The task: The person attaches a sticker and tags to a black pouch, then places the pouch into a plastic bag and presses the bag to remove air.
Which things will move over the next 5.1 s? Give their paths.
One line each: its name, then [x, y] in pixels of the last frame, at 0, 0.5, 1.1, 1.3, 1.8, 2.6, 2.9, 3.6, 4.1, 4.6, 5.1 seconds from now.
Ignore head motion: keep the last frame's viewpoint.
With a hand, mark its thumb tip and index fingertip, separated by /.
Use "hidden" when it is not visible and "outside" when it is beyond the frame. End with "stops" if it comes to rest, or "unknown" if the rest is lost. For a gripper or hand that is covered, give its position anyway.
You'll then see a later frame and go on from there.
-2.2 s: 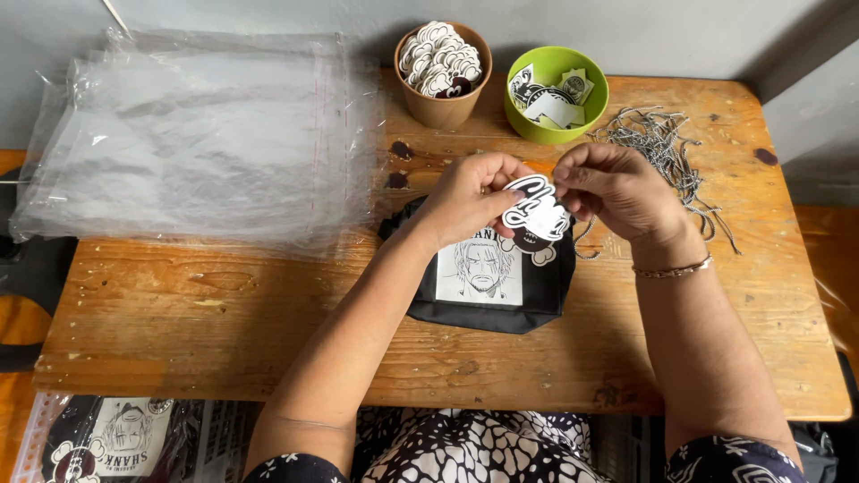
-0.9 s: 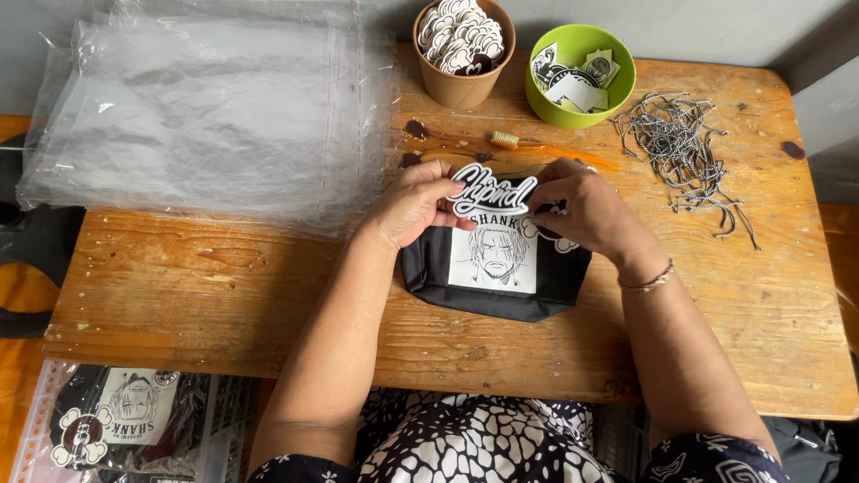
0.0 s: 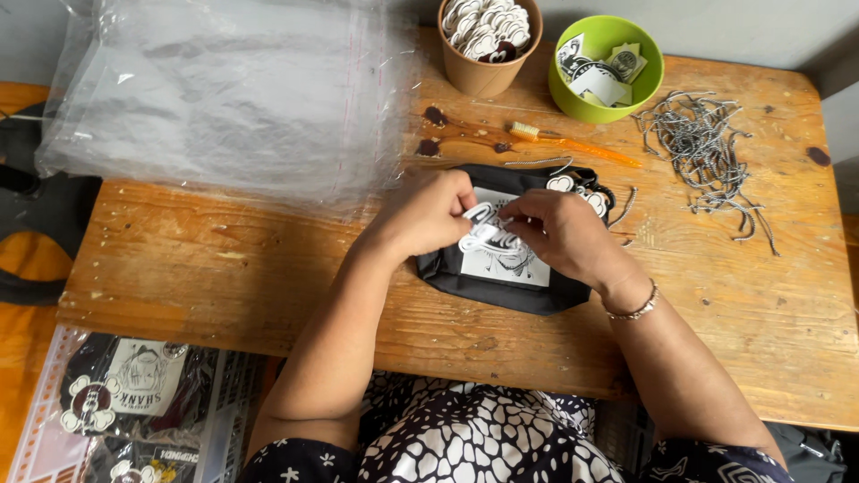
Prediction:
black pouch with white portrait patch: [510, 241] [510, 241] [510, 241] [510, 241] [502, 238] [524, 255] [524, 253] [512, 247] [496, 248] [512, 235] [513, 234]
black-and-white script logo sticker: [489, 233] [484, 262] [476, 260] [471, 259] [474, 260] [477, 232] [473, 226] [467, 223] [465, 237] [475, 219] [477, 215]
left hand: [468, 228]/[471, 211] [453, 258]/[456, 238] [447, 255]/[449, 239] [442, 262]/[444, 238] [451, 249]/[422, 219] [504, 241]/[447, 195] [502, 249]/[468, 189] [489, 236]/[463, 213] [446, 250]/[444, 213] [458, 224]/[455, 187] [458, 227]/[458, 192]
right hand: [508, 225]/[501, 215] [501, 266]/[498, 252] [492, 263]/[491, 249] [488, 264]/[487, 248] [521, 199]/[524, 172] [597, 209]/[581, 216] [570, 199]/[561, 187] [570, 192]/[565, 175] [480, 255]/[471, 223] [484, 235]/[475, 207] [477, 245]/[472, 206]

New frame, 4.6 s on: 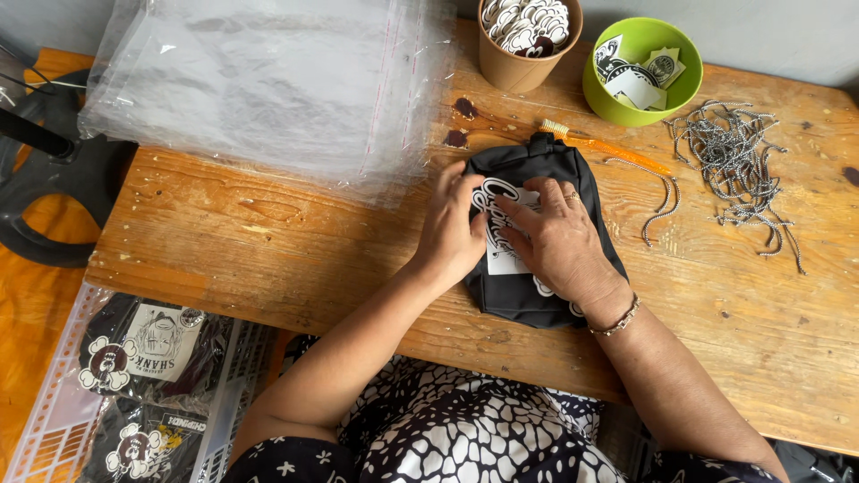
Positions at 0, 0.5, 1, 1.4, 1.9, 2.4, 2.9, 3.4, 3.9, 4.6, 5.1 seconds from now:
black-and-white script logo sticker: [498, 212] [501, 209] [498, 210] [505, 196] [500, 199] [498, 193] [498, 196] [496, 197] [504, 191] stops
clear plastic bag: hidden hidden hidden hidden hidden hidden hidden [276, 95] [333, 132] [369, 204] [399, 215]
left hand: [480, 217]/[481, 179] [480, 219]/[483, 184] [481, 215]/[477, 178] [497, 213]/[486, 164] [494, 224]/[481, 185] [503, 233]/[484, 202] [430, 145]/[404, 122] [396, 130]/[392, 136] [477, 188]/[472, 198] [494, 180]/[482, 184] [492, 170]/[502, 167]
right hand: [506, 229]/[499, 200] [498, 238]/[497, 199] [540, 213]/[534, 173] [597, 219]/[607, 198] [521, 222]/[509, 198] [515, 213]/[504, 189] [536, 197]/[521, 173] [522, 189]/[508, 174] [506, 133]/[490, 148] [477, 217]/[470, 222] [509, 186]/[536, 172]

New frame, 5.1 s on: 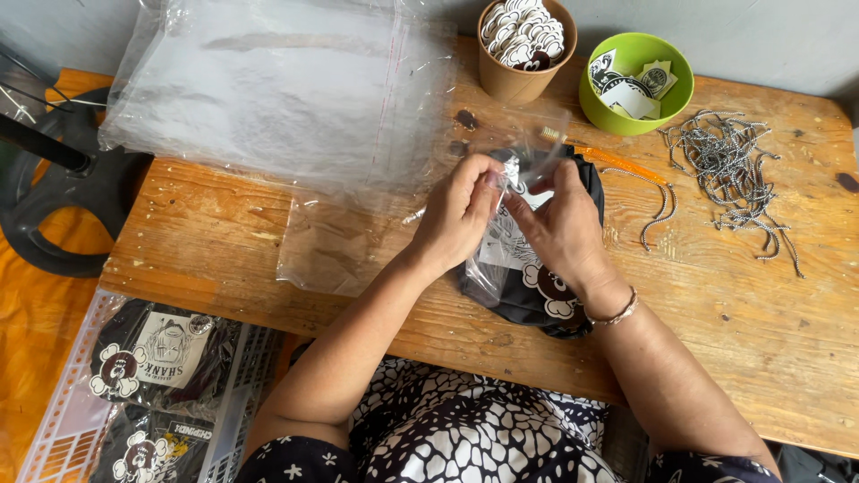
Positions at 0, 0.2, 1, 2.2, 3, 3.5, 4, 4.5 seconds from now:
black pouch with white portrait patch: [532, 239] [532, 239] [532, 239] [541, 236] [554, 236] [587, 231] [629, 252] [616, 257]
black-and-white script logo sticker: [507, 195] [507, 195] [507, 195] [507, 195] [529, 193] [568, 189] [608, 215] [587, 227]
skull and crossbones tag: [556, 283] [556, 283] [556, 283] [556, 283] [576, 281] [612, 278] [686, 298] [670, 300]
clear plastic bag: [403, 221] [403, 221] [382, 215] [381, 218] [384, 217] [394, 207] [396, 225] [400, 222]
left hand: [492, 177]/[501, 174] [529, 223]/[504, 174] [471, 172]/[462, 157] [482, 190]/[472, 171] [481, 178]/[465, 158] [511, 166]/[491, 139] [534, 184]/[514, 202] [545, 180]/[518, 157]
right hand: [509, 193]/[534, 180] [514, 200]/[531, 182] [576, 207]/[619, 198] [557, 209]/[592, 176] [569, 205]/[603, 179] [600, 194]/[630, 172] [646, 207]/[650, 186] [609, 219]/[618, 189]

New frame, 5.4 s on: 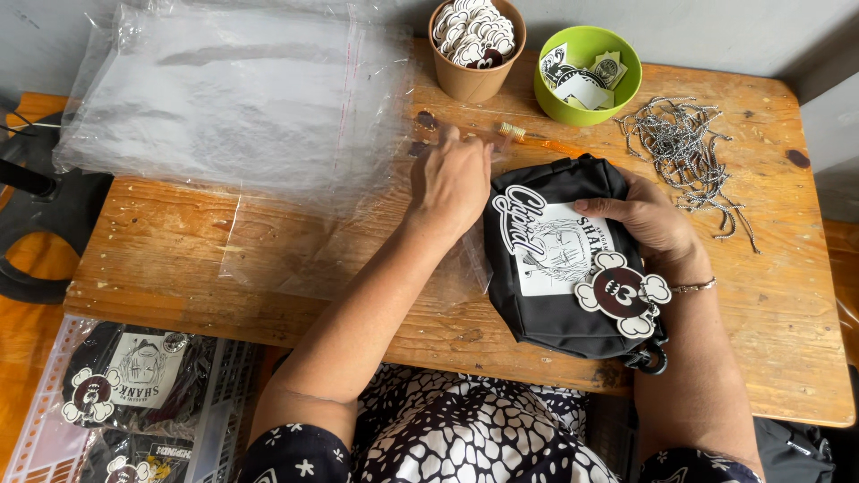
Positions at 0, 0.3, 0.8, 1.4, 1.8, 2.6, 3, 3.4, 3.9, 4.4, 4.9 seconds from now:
black pouch with white portrait patch: [561, 255] [571, 234] [547, 239] [531, 240] [521, 241] [515, 250] [517, 251] [517, 250] [511, 253] [511, 250] [521, 226]
black-and-white script logo sticker: [518, 220] [538, 192] [521, 202] [502, 208] [491, 212] [489, 220] [489, 223] [484, 217] [477, 208] [471, 200] [495, 175]
skull and crossbones tag: [621, 293] [623, 276] [582, 283] [559, 284] [556, 287] [542, 295] [543, 296] [543, 295] [537, 297] [538, 294] [539, 273]
clear plastic bag: [360, 225] [375, 234] [364, 234] [355, 233] [354, 230] [388, 208] [394, 209] [385, 210] [383, 200] [411, 194] [433, 194]
left hand: [487, 150]/[478, 168] [515, 178]/[502, 181] [511, 180]/[499, 163] [522, 162]/[509, 151] [527, 139]/[506, 140] [556, 135]/[555, 142] [549, 158]/[531, 147] [519, 198]/[522, 150] [529, 126]/[531, 135] [572, 177]/[569, 168] [510, 237]/[487, 196]
right hand: [558, 215]/[568, 185] [578, 193]/[592, 168] [555, 195]/[576, 168] [540, 194]/[560, 171] [534, 192]/[553, 172] [554, 194]/[553, 174] [552, 199]/[554, 175] [554, 198]/[561, 161] [535, 203]/[546, 157] [550, 190]/[557, 150] [572, 186]/[583, 148]

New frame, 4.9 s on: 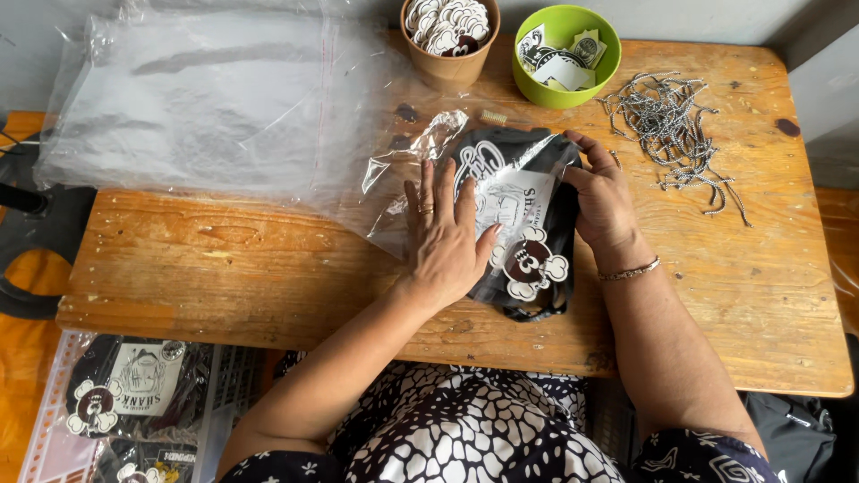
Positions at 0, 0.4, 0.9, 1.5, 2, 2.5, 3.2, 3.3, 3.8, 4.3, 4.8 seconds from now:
black pouch with white portrait patch: [507, 215] [509, 212] [504, 200] [498, 194] [495, 191] [494, 185] [480, 182] [480, 183] [481, 183] [478, 185] [470, 190]
black-and-white script logo sticker: [476, 165] [477, 164] [472, 156] [465, 153] [465, 156] [459, 156] [441, 152] stops
skull and crossbones tag: [529, 262] [521, 259] [529, 249] [523, 236] [529, 231] [525, 225] [512, 226] [507, 226] [506, 215] [511, 239] [508, 244]
clear plastic bag: [416, 188] [409, 185] [399, 190] [394, 193] [391, 191] [391, 189] [382, 196] stops
left hand: [495, 227]/[470, 187] [501, 217]/[466, 172] [517, 221]/[483, 179] [503, 226]/[465, 180] [539, 291]/[499, 257] [514, 267]/[500, 263] [505, 210]/[485, 208] [477, 197]/[459, 181] [461, 180]/[435, 163] [465, 180]/[440, 163] [506, 200]/[473, 160]
right hand: [557, 171]/[567, 133] [538, 187]/[569, 128] [543, 167]/[572, 135] [550, 184]/[572, 154] [552, 192]/[565, 203] [556, 192]/[557, 190] [540, 192]/[538, 189] [527, 224]/[529, 192] [544, 207]/[549, 171] [532, 217]/[513, 199] [541, 199]/[536, 190]

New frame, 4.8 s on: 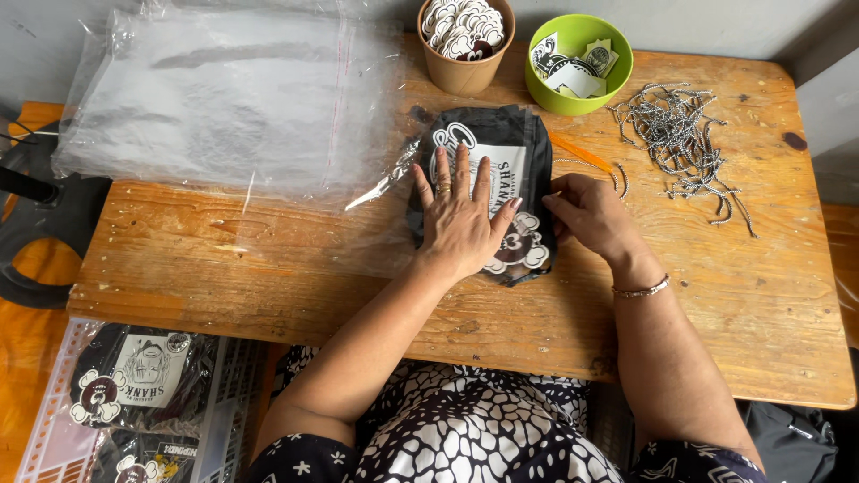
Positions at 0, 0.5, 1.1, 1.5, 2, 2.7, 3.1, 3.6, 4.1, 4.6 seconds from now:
black pouch with white portrait patch: [481, 190] [465, 188] [466, 188] [466, 187] [456, 189] [453, 186] [452, 186] [451, 186] [483, 210] [490, 213]
black-and-white script logo sticker: [451, 148] [435, 152] [440, 156] [440, 156] [434, 154] [428, 154] [428, 153] [428, 155] hidden hidden
skull and crossbones tag: [517, 244] [513, 248] [511, 246] [507, 252] hidden hidden hidden hidden [517, 262] [514, 266]
clear plastic bag: [389, 196] [380, 191] [376, 188] [376, 188] [378, 185] [373, 181] [374, 182] [372, 183] [400, 222] [394, 219]
left hand: [517, 201]/[484, 160] [529, 202]/[493, 163] [526, 216]/[497, 215] [511, 215]/[497, 221] [517, 218]/[505, 227] [514, 220]/[503, 226] [518, 221]/[510, 223] [526, 225]/[510, 222] [518, 121]/[512, 125] [531, 126]/[524, 134]
right hand: [550, 201]/[546, 192] [528, 204]/[531, 192] [531, 208]/[534, 202] [521, 224]/[526, 206] [514, 222]/[520, 213] [521, 205]/[519, 192] [519, 198]/[523, 191] [518, 194]/[512, 206] [546, 206]/[540, 214] [521, 184]/[539, 170]

